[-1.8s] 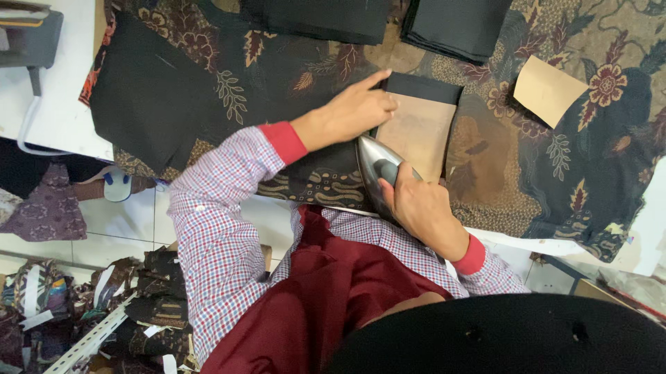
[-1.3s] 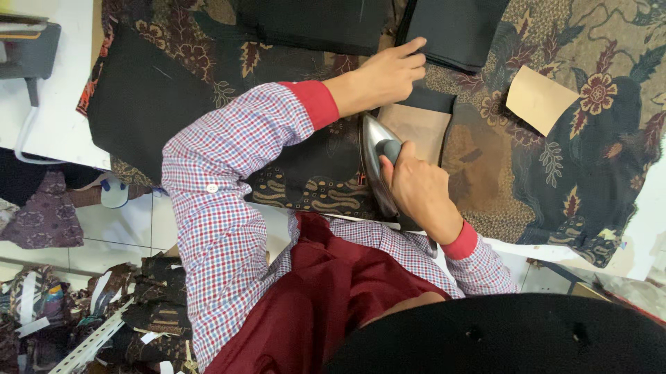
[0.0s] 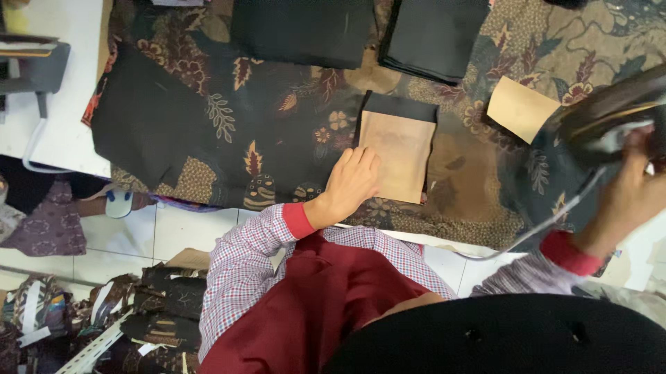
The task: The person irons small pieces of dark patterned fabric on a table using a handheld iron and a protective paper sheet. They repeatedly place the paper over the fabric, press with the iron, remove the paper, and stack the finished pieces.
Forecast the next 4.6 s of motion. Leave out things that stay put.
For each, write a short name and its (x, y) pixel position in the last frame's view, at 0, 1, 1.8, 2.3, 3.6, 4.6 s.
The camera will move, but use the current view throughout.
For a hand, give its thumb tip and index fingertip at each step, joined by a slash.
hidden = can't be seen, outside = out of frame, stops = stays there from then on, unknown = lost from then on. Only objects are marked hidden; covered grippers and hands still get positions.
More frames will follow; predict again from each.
large brown paper sheet: (395, 157) (386, 166) (388, 163) (392, 159) (394, 162) (395, 171)
small tan paper card: (522, 109) (349, 131) (371, 109) (523, 105) stops
black fabric piece with orange trim: (401, 108) (401, 108) (401, 108) (401, 108) (422, 118) (412, 132)
left hand: (374, 188)/(371, 165) (395, 183)/(394, 173) (402, 171)/(401, 165) (412, 158)/(416, 153) (417, 166)/(429, 156) (418, 168)/(433, 154)
right hand: (625, 144)/(642, 137) (369, 151)/(342, 139) (384, 127)/(360, 111) (492, 131)/(501, 110) (445, 139)/(448, 128) (574, 153)/(618, 164)

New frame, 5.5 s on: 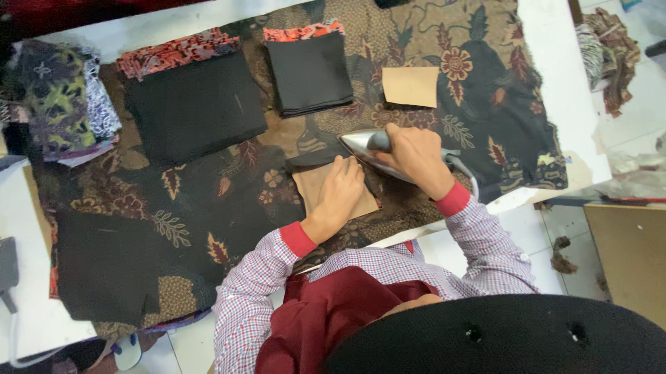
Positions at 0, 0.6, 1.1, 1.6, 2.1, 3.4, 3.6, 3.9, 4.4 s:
large brown paper sheet: (333, 194) (321, 189) (316, 191) (323, 185) (331, 191) (324, 195) (324, 192) (328, 191) (331, 190)
black fabric piece with orange trim: (317, 161) (303, 157) (289, 161) (280, 156) (296, 161) (281, 171) (276, 169) (285, 162) (299, 157)
left hand: (354, 182)/(356, 166) (276, 189)/(272, 182) (284, 188)/(276, 172) (285, 190)/(279, 172) (299, 189)/(299, 167) (287, 191)/(282, 177) (286, 189)/(280, 176) (286, 187)/(275, 161) (286, 188)/(282, 176)
right hand: (375, 153)/(393, 141) (336, 167)/(329, 146) (306, 182)/(296, 171) (290, 146)/(282, 141) (296, 147)/(295, 140) (289, 169)/(283, 164) (288, 170)/(280, 164) (293, 178)/(279, 166) (361, 149)/(382, 131)

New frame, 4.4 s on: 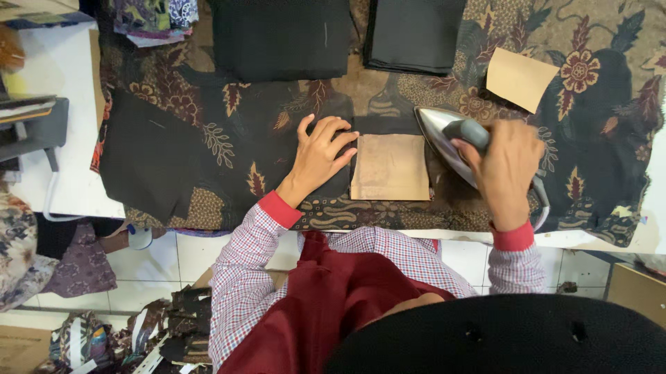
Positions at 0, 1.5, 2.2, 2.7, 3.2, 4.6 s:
gray electric iron: (466, 149) (415, 127) (642, 84) stops
small tan paper card: (520, 79) (520, 79) (520, 79) (522, 73) (410, 136) (506, 146)
left hand: (353, 151)/(355, 137) (360, 157)/(350, 144) (356, 160)/(353, 157) (356, 164)/(355, 159) (355, 165)/(353, 159) (353, 161)/(361, 133)
right hand: (453, 141)/(488, 130) (406, 150)/(424, 123) (653, 100)/(657, 97) (503, 92)/(506, 59) (406, 154)/(393, 125) (433, 186)/(437, 159)

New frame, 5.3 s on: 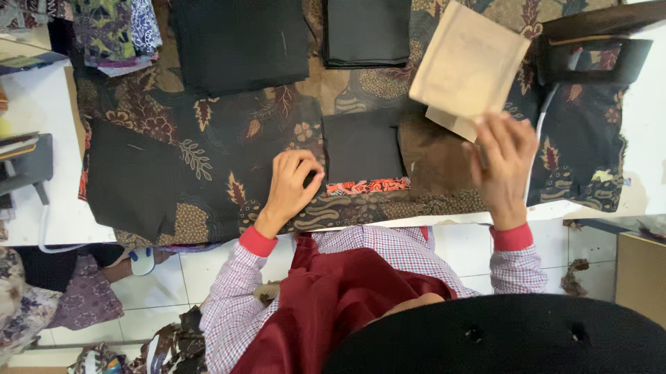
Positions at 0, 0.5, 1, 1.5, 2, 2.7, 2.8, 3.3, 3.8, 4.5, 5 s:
gray electric iron: (593, 50) (593, 50) (593, 50) (593, 50) (593, 50) (593, 50) (593, 50) (593, 50) (593, 50) (518, 117) (403, 166)
large brown paper sheet: (469, 62) (466, 45) stops
black fabric piece with orange trim: (364, 152) (364, 151) (362, 149) (379, 28) outside (361, 8) stops
black fabric piece with orange trim: hidden hidden hidden (222, 17) (222, 17) (222, 17) (222, 17) (234, 9) (232, 10) (331, 163) (328, 156)
left hand: (320, 175)/(319, 169) (321, 191)/(331, 184) (330, 164)/(330, 158) (327, 1)/(326, 5) outside (310, 1)/outside outside outside outside (320, 117)/(314, 105) (308, 118)/(302, 110)
right hand: (471, 148)/(470, 132) (403, 188)/(398, 175) (398, 184)/(398, 172) outside outside (407, 38)/outside (419, 57)/(446, 18) (539, 111)/(556, 102) (553, 97)/(600, 81) (506, 110)/(543, 112) (382, 162)/(408, 153)

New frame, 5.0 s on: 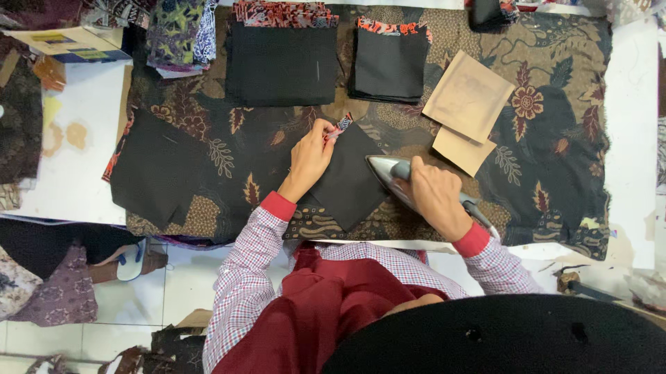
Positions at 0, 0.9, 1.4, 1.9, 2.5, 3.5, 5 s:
gray electric iron: (414, 187) (599, 135) (569, 140) stops
large brown paper sheet: (468, 97) (468, 97) (468, 97) (462, 98) (362, 185) (366, 184) (371, 186)
black fabric piece with orange trim: (346, 175) (381, 138) (361, 174) (360, 180) (364, 147) stops
left hand: (333, 138)/(329, 130) (381, 177)/(385, 172) (369, 220)/(373, 215) (372, 229)/(369, 220) (346, 214)/(335, 169) (348, 216)/(339, 168) (364, 217)/(372, 177)
right hand: (395, 180)/(419, 175) (572, 161)/(597, 156) (473, 159)/(485, 140) (483, 152)/(479, 130) (392, 220)/(377, 201) (390, 216)/(385, 195) (400, 215)/(393, 195)

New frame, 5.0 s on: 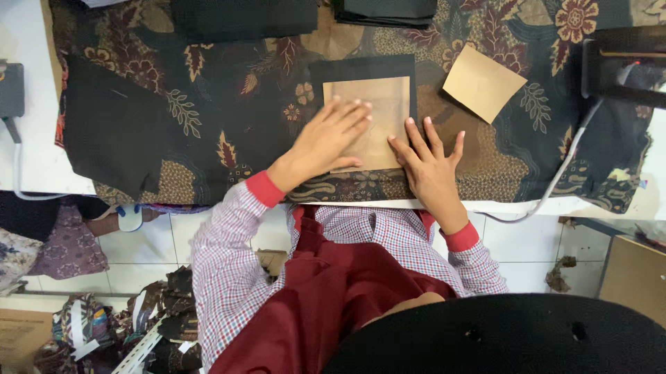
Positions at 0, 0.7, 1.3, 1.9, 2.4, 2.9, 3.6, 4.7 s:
gray electric iron: (628, 64) (628, 64) (628, 64) (659, 70) (452, 168) (425, 164) (417, 144) (634, 57)
large brown paper sheet: (367, 123) (368, 123) (367, 126) (369, 128) (369, 132) stops
left hand: (358, 162)/(368, 114) (369, 166)/(400, 121) (377, 156)/(423, 123) (375, 166)/(404, 135) (378, 166)/(399, 142) (373, 168)/(395, 141) (364, 156)/(404, 99) (367, 158)/(402, 110)
right hand: (400, 159)/(393, 136) (410, 164)/(428, 149) (402, 169)/(406, 154) (654, 90)/outside (466, 157)/(493, 162) (432, 151)/(459, 157) (418, 125)/(446, 127) (513, 129)/(545, 102)

